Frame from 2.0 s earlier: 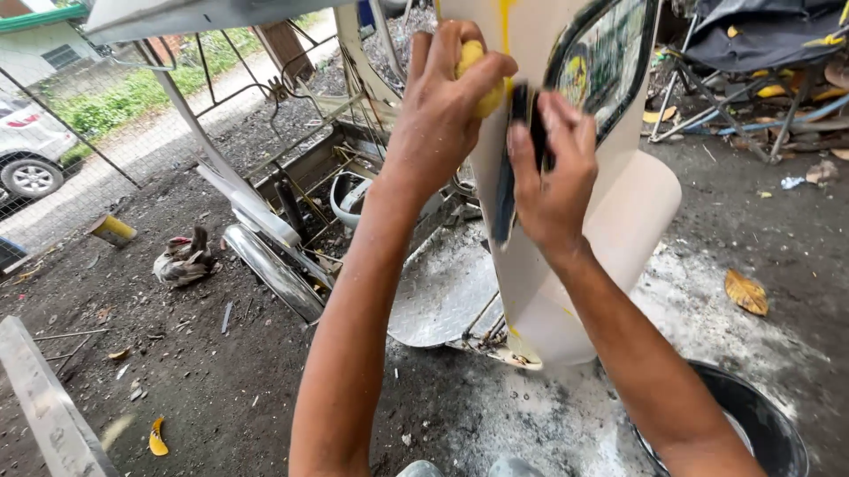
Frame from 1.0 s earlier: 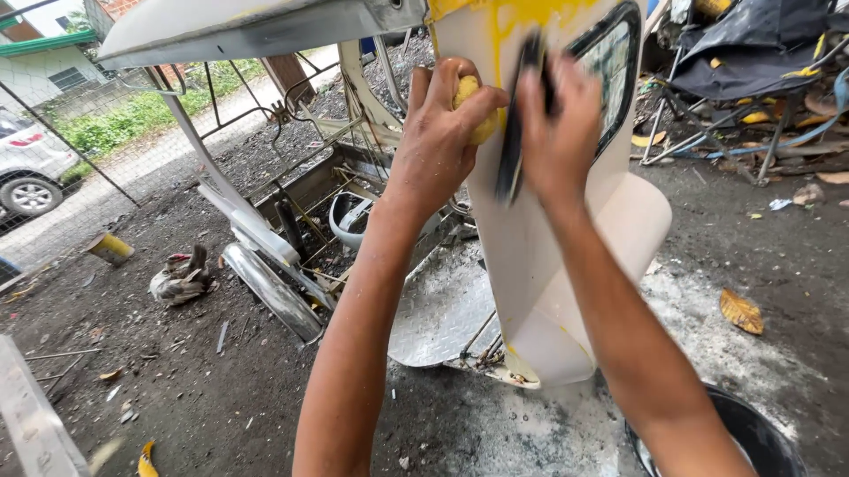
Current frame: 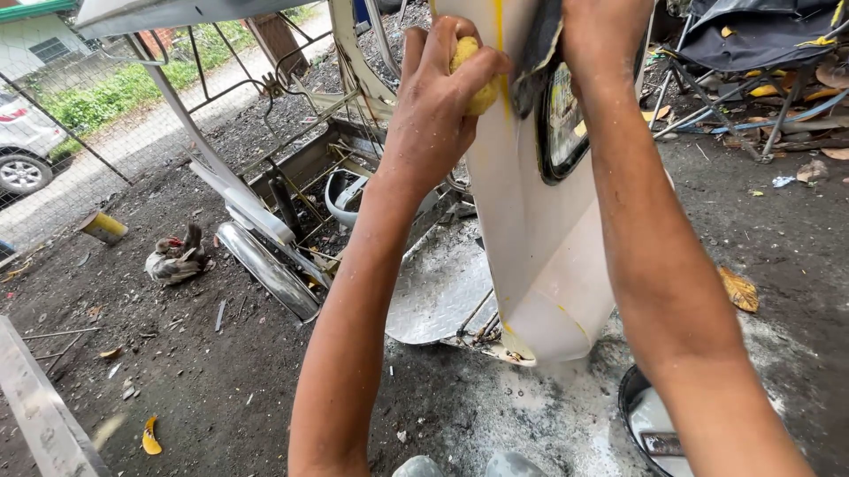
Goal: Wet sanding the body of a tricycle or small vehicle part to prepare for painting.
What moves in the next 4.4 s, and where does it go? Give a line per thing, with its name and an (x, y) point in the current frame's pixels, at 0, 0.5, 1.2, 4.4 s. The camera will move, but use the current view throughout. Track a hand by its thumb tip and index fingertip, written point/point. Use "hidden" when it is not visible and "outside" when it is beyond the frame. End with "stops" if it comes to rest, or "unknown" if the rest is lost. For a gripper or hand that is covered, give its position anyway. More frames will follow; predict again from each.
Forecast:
black sanding block with sandpaper: (539, 46) (516, 98) (526, 81) (475, 187)
right hand: outside/(567, 7) (540, 54)/(550, 40) (530, 42)/(541, 50) (478, 209)/(462, 195)

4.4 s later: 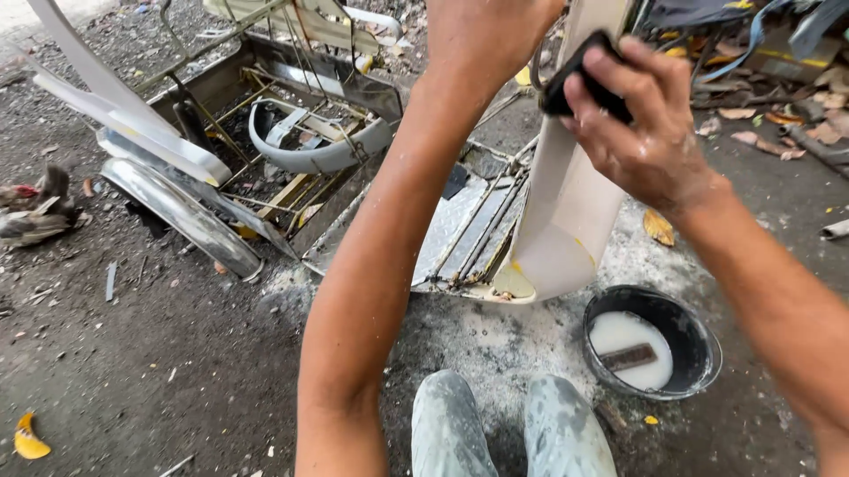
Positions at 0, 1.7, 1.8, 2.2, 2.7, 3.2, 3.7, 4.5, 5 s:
black sanding block with sandpaper: (584, 82) hidden hidden (599, 47) (583, 54) (570, 61) (562, 29) outside outside

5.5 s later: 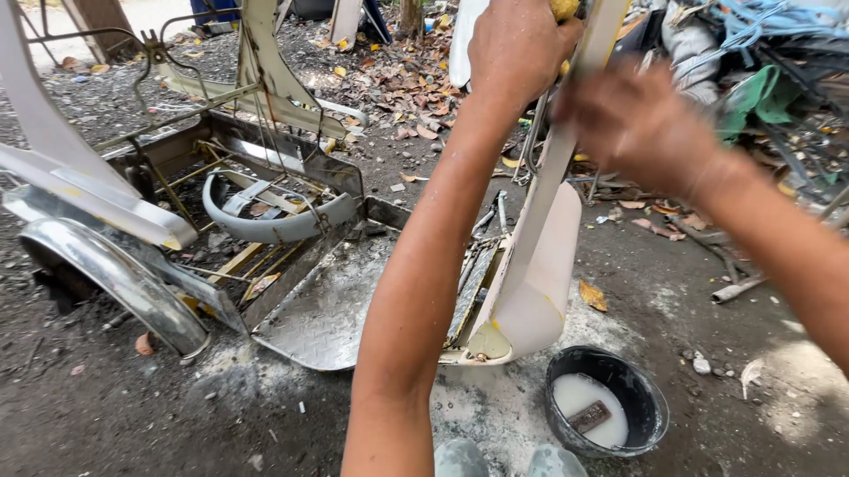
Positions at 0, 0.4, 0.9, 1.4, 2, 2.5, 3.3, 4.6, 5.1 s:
yellow sponge: (564, 8) (569, 41) (583, 41) outside outside outside outside hidden hidden
black sanding block with sandpaper: (584, 87) (627, 45) (624, 88) (610, 105) (544, 139) (599, 76) (588, 96) (589, 169) (601, 168)
left hand: (579, 30)/(549, 7) (586, 49)/(565, 11) (596, 46)/(574, 23) outside outside outside outside unknown
right hand: (593, 105)/(577, 99) (597, 100)/(594, 85) (594, 106)/(618, 68) (624, 97)/(620, 108) (592, 107)/(597, 117) (577, 61)/(615, 51) (573, 89)/(622, 70) (564, 177)/(590, 172) (566, 198)/(587, 197)

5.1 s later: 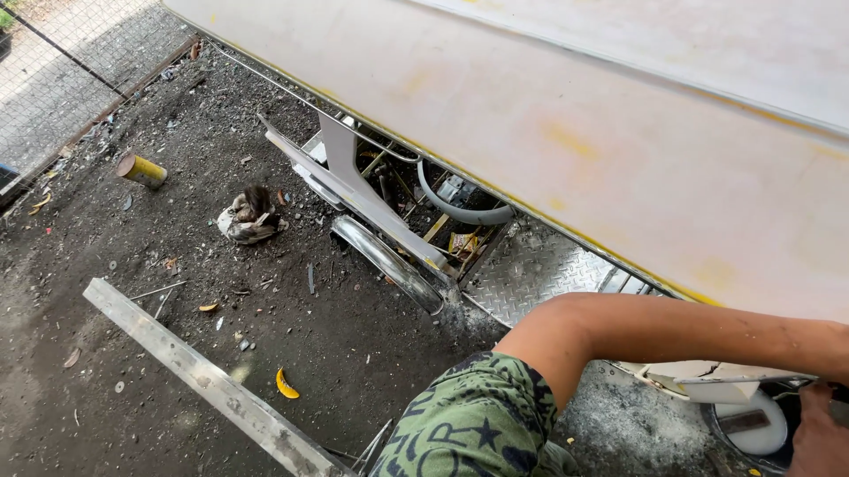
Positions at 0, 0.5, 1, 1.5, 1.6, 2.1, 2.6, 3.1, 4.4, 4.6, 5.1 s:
black sanding block with sandpaper: (823, 388) (803, 402) (842, 426) (836, 422) outside (828, 408) outside (809, 417) (814, 409) outside (804, 412)
right hand: (773, 397)/(794, 408) (770, 396)/(795, 406) (788, 390)/outside (808, 389)/outside (805, 392)/outside (794, 392)/(834, 409) (814, 379)/outside (785, 396)/(819, 409) (799, 388)/(846, 401) (823, 389)/outside (783, 399)/(813, 411)

